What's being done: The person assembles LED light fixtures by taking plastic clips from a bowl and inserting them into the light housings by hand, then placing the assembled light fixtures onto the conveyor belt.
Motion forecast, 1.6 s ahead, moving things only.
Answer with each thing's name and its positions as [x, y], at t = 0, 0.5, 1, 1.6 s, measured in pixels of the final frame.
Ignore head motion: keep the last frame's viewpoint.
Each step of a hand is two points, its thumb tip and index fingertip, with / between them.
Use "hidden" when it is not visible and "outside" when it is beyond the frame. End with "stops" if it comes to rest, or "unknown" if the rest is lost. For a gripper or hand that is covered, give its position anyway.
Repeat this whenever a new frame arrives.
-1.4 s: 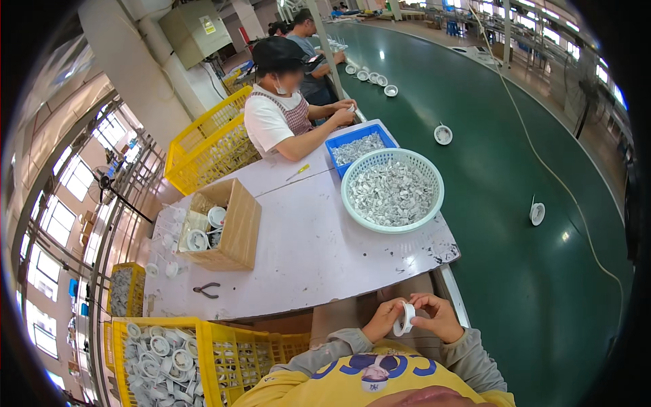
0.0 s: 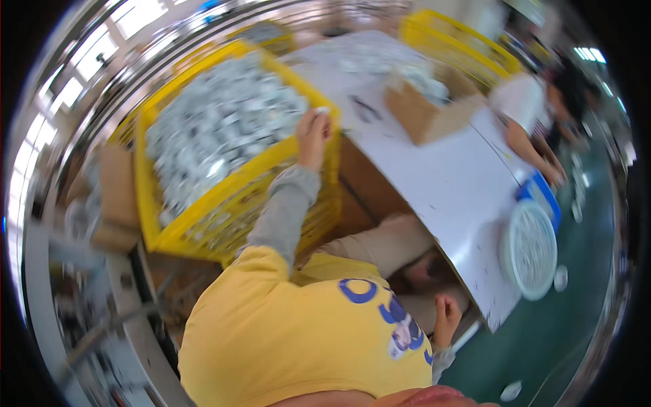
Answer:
round white light fixture with wire: [511, 391] [511, 391] [506, 387] [515, 351]
small white plastic clip: [322, 111] [416, 289] [419, 277] [422, 286]
left hand: [321, 117]/[323, 125] [414, 289]/[412, 291] [417, 280]/[417, 282] [419, 287]/[418, 288]
right hand: [441, 300]/[440, 300] [500, 380]/[512, 383] [496, 385]/[515, 390] [500, 361]/[524, 340]

